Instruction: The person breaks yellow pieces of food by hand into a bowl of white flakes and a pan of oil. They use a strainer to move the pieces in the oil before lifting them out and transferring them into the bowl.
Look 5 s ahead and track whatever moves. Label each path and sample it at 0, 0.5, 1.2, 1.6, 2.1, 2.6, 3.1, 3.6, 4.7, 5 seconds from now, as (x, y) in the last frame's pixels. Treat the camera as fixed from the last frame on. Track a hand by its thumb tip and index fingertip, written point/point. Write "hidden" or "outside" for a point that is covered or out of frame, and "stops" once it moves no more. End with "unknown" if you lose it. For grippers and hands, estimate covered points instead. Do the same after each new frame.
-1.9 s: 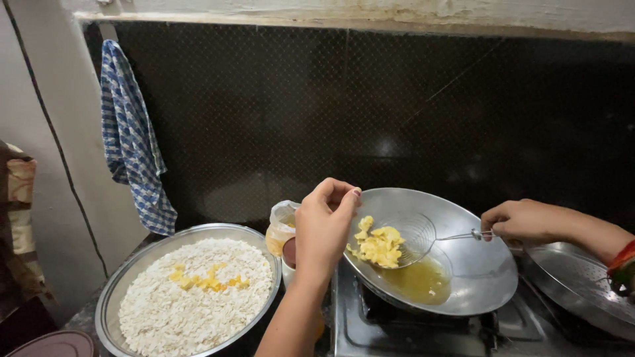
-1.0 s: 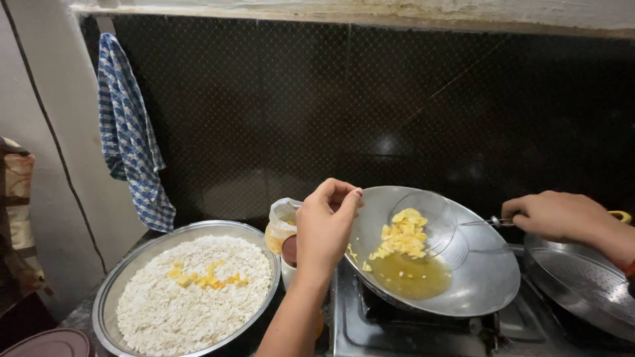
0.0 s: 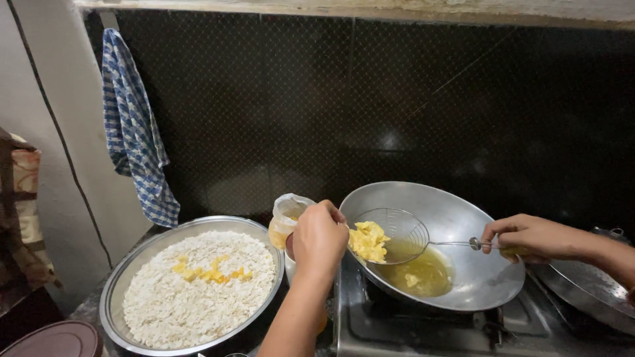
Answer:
wire strainer with yellow handle: (393, 236) (391, 233) (403, 220) (412, 200) (428, 203) (428, 198) (429, 204) (422, 205) (424, 218) (425, 216)
clump of fried yellow flakes: (367, 241) (363, 237) (372, 221) (387, 202) (408, 205) (404, 204) (406, 205) (398, 206) (399, 217) (400, 213)
left hand: (336, 223)/(338, 221) (331, 226)/(333, 226) (344, 196)/(333, 202) (366, 193)/(354, 199) (391, 194)/(377, 200) (510, 237)/(497, 204) (542, 248)/(540, 239) (524, 254)/(525, 240) (526, 271)/(530, 256) (525, 270)/(532, 258)
right hand: (498, 243)/(489, 250) (496, 243)/(487, 249) (507, 233)/(501, 242) (527, 220)/(519, 228) (542, 223)/(537, 235) (538, 248)/(547, 244) (542, 264)/(540, 251) (528, 269)/(528, 250) (526, 286)/(526, 271) (529, 287)/(528, 272)

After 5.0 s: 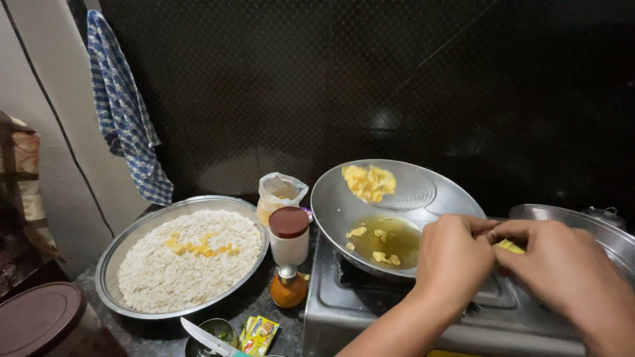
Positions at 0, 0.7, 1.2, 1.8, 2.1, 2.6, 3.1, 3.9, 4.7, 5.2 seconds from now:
wire strainer with yellow handle: (400, 186) (403, 185) (402, 196) (401, 190) (403, 180) (371, 175) (215, 192) (193, 194) (411, 157) (461, 206)
clump of fried yellow flakes: (369, 182) (370, 181) (370, 191) (368, 185) (369, 174) (335, 173) (199, 200) (186, 259) stops
left hand: (485, 234)/(495, 224) (492, 236)/(502, 226) (495, 240)/(502, 231) (493, 236)/(501, 227) (496, 234)/(504, 226) (464, 209)/(466, 203) (277, 205)/(280, 202) (256, 213)/(257, 204) (338, 169)/(348, 165) (423, 174)/(429, 169)
right hand: (498, 253)/(500, 240) (506, 258)/(509, 247) (503, 260)/(507, 247) (504, 258)/(508, 244) (512, 254)/(512, 240) (475, 227)/(478, 217) (289, 220)/(293, 203) (267, 217)/(261, 208) (521, 196)/(509, 183) (578, 218)/(565, 202)

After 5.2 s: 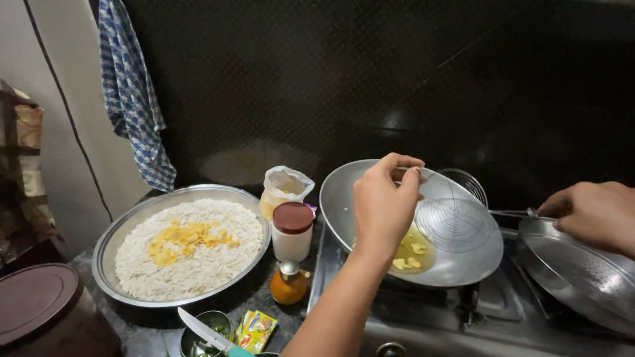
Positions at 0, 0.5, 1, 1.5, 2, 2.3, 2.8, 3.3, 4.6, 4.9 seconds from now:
wire strainer with yellow handle: (451, 208) (416, 236) (394, 225) (387, 227) (403, 196) (406, 199) (409, 202) (415, 203) (418, 209) (424, 207)
few small fried yellow flakes: (409, 259) (409, 259) (374, 239) (366, 238) (378, 207) (380, 211) (381, 217) (385, 216) (390, 222) (393, 219)
left hand: (413, 168)/(419, 164) (405, 161)/(411, 157) (384, 158)/(389, 155) (377, 158)/(384, 155) (373, 155)/(380, 152) (376, 156)/(382, 154) (374, 160)/(381, 157) (375, 159)/(382, 155) (379, 159)/(386, 155) (380, 160)/(387, 156)
right hand: (562, 225)/(552, 210) (526, 250)/(513, 240) (497, 243)/(486, 238) (488, 243)/(480, 238) (507, 225)/(499, 218) (509, 224)/(503, 219) (514, 228)/(507, 221) (521, 229)/(515, 222) (530, 234)/(521, 226) (539, 231)/(528, 223)

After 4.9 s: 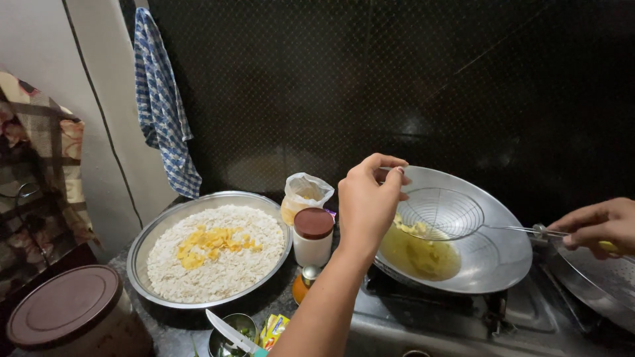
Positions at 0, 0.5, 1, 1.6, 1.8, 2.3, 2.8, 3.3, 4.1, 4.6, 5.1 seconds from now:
wire strainer with yellow handle: (443, 214) (422, 186) (277, 183) (260, 193) (267, 212) stops
few small fried yellow flakes: (411, 227) (387, 203) (302, 221) (174, 249) stops
left hand: (397, 168)/(404, 164) (366, 164)/(373, 161) (210, 158)/(218, 155) (177, 179)/(187, 177) (202, 191)/(210, 192) (228, 210)/(233, 214) (236, 212)/(241, 217) (238, 202)/(243, 209) (231, 204)/(236, 212) stops
right hand: (567, 240)/(555, 232) (543, 213)/(531, 201) (305, 191)/(298, 180) (272, 233)/(278, 226) (275, 248)/(281, 244) (269, 233)/(279, 223) (346, 194)/(354, 197) (345, 200)/(348, 200) (351, 209)/(353, 207) (354, 206)/(354, 206) (358, 204)/(357, 202)

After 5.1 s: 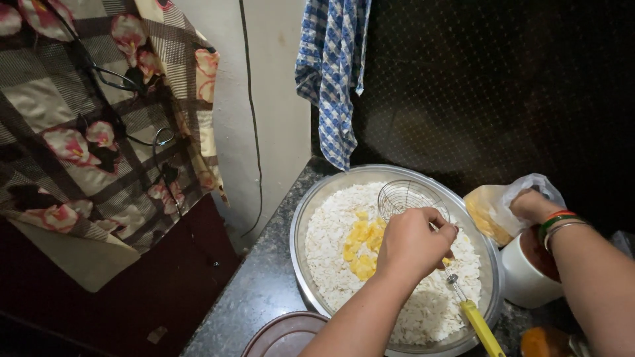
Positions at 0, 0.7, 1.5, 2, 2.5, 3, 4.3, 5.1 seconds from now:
handful of raw yellow flakes: hidden (529, 204) (632, 228) outside hidden hidden outside outside
left hand: (452, 228)/(451, 238) (454, 231)/(451, 239) (485, 222)/(470, 227) outside unknown
right hand: (522, 214)/(517, 209) (513, 205)/(520, 208) (614, 216)/(588, 213) outside outside unknown

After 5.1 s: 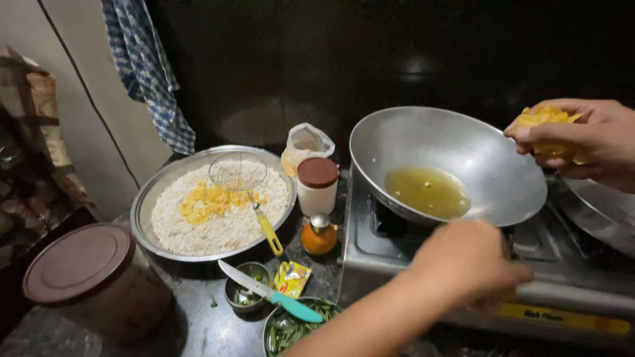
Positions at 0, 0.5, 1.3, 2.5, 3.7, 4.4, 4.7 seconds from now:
handful of raw yellow flakes: (548, 130) (543, 102) (511, 124) (511, 130) (489, 112) stops
left hand: (518, 277)/(491, 284) (483, 91)/(466, 104) (495, 125)/(485, 114) (501, 135)/(485, 120) (468, 116)/(456, 102) (471, 117)/(460, 104) (472, 117)/(463, 105)
right hand: (519, 134)/(515, 139) (518, 101)/(513, 109) (493, 126)/(485, 124) (492, 130)/(485, 127) (466, 119)/(471, 122) stops

